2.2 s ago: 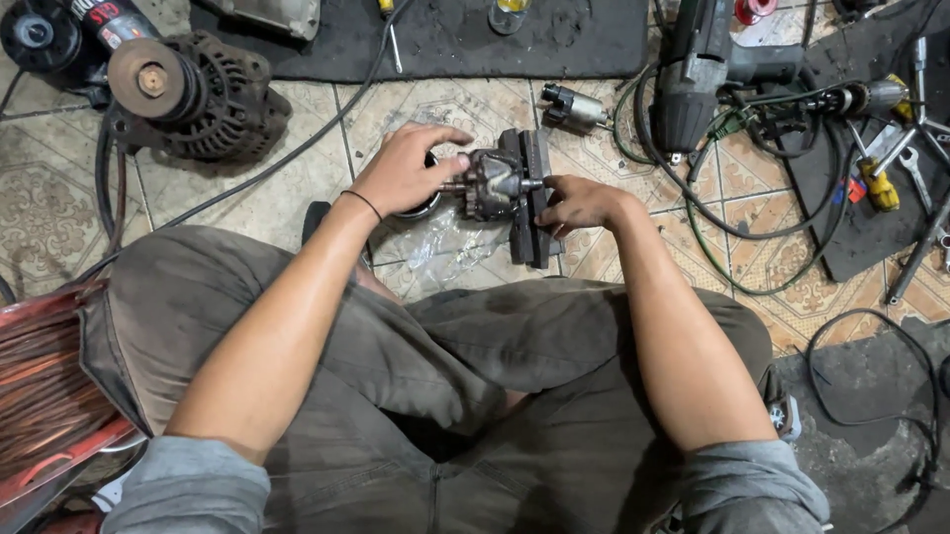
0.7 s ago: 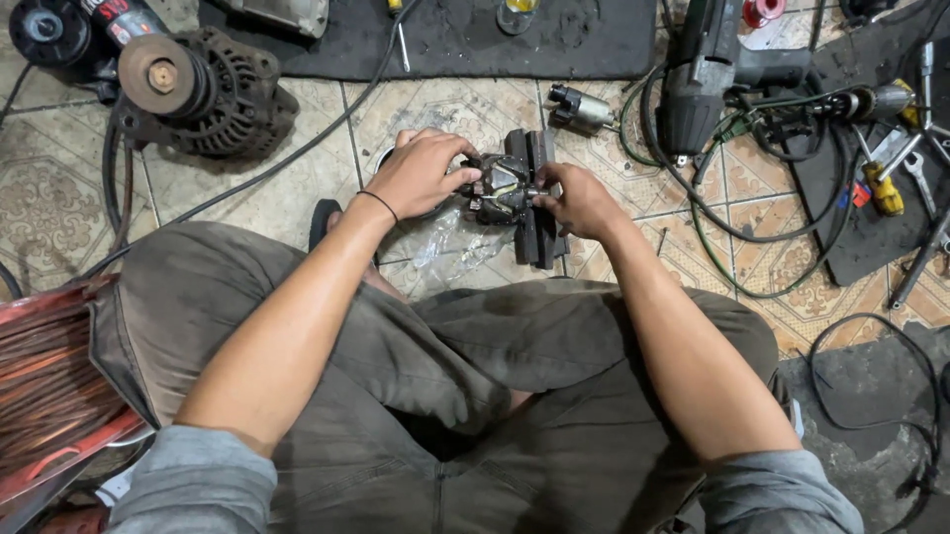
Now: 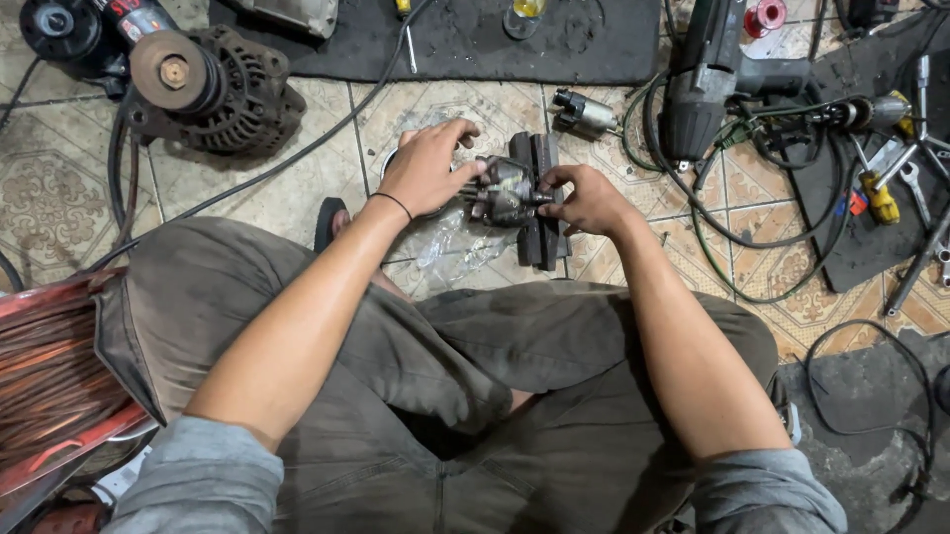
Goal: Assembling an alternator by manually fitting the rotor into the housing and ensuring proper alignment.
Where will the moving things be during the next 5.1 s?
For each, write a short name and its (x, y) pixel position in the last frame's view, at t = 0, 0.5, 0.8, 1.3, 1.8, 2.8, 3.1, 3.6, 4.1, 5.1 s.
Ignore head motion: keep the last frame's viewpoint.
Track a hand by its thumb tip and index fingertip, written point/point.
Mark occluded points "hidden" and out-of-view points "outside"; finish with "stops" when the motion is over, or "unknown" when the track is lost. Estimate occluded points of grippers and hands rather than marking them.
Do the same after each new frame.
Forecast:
metal claw-pole alternator rotor with shaft: (505, 193) (503, 192) (506, 191) (524, 181) (496, 192) (512, 182) (514, 184) (512, 183) (512, 183) (512, 193)
left hand: (480, 167)/(478, 139) (488, 226)/(488, 139) (484, 197)/(484, 137) (505, 192)/(507, 130) (469, 191)/(469, 136) (464, 199)/(465, 182) (469, 192)/(469, 181) (470, 189)/(468, 183) (468, 193)/(467, 173) (440, 220)/(457, 156)
right hand: (540, 210)/(542, 191) (540, 210)/(541, 188) (541, 211)/(545, 179) (554, 206)/(551, 176) (525, 217)/(525, 188) (550, 201)/(548, 177) (552, 197)/(548, 176) (552, 190)/(548, 183) (550, 194)/(547, 176) (548, 197)/(549, 191)

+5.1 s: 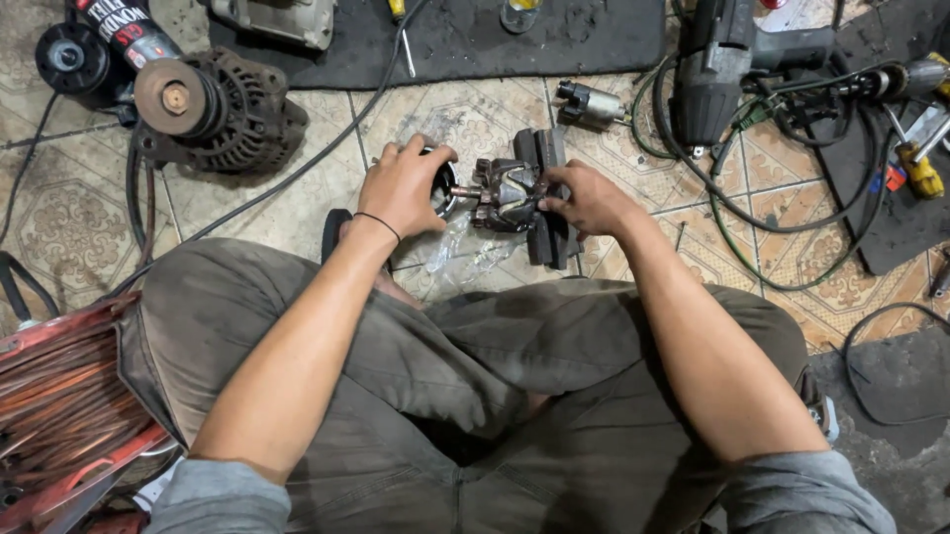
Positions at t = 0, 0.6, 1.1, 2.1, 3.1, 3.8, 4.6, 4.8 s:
left hand: (434, 228)/(447, 163) (438, 221)/(445, 154) (439, 221)/(442, 157) (488, 233)/(497, 161) (500, 239)/(521, 163) (499, 203)/(507, 143) (476, 213)/(491, 150) (476, 207)/(486, 150)
right hand: (542, 197)/(543, 190) (538, 211)/(540, 199) (536, 217)/(543, 198) (541, 221)/(558, 179) (526, 232)/(543, 226) (519, 256)/(549, 237) (541, 220)/(550, 196) (542, 220)/(551, 194)

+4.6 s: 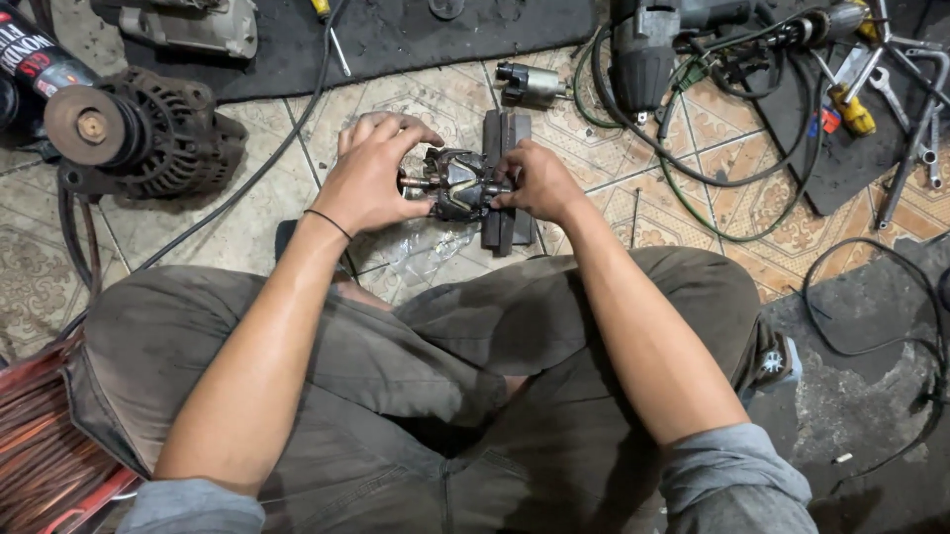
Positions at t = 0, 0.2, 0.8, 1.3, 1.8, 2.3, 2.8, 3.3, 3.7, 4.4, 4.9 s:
left hand: (429, 209)/(434, 143) (427, 203)/(430, 144) (447, 186)/(432, 127) (430, 183)/(433, 158) (410, 175)/(412, 164) (390, 188)/(388, 184) (398, 183)/(394, 182) stops
right hand: (497, 207)/(503, 182) (499, 207)/(503, 180) (493, 206)/(502, 180) (496, 198)/(501, 176) (510, 193)/(513, 179) (513, 192)/(513, 188) (510, 190)/(510, 188) (508, 189)/(511, 185) (508, 190)/(510, 187) (508, 200)/(511, 185) (504, 196)/(505, 185)

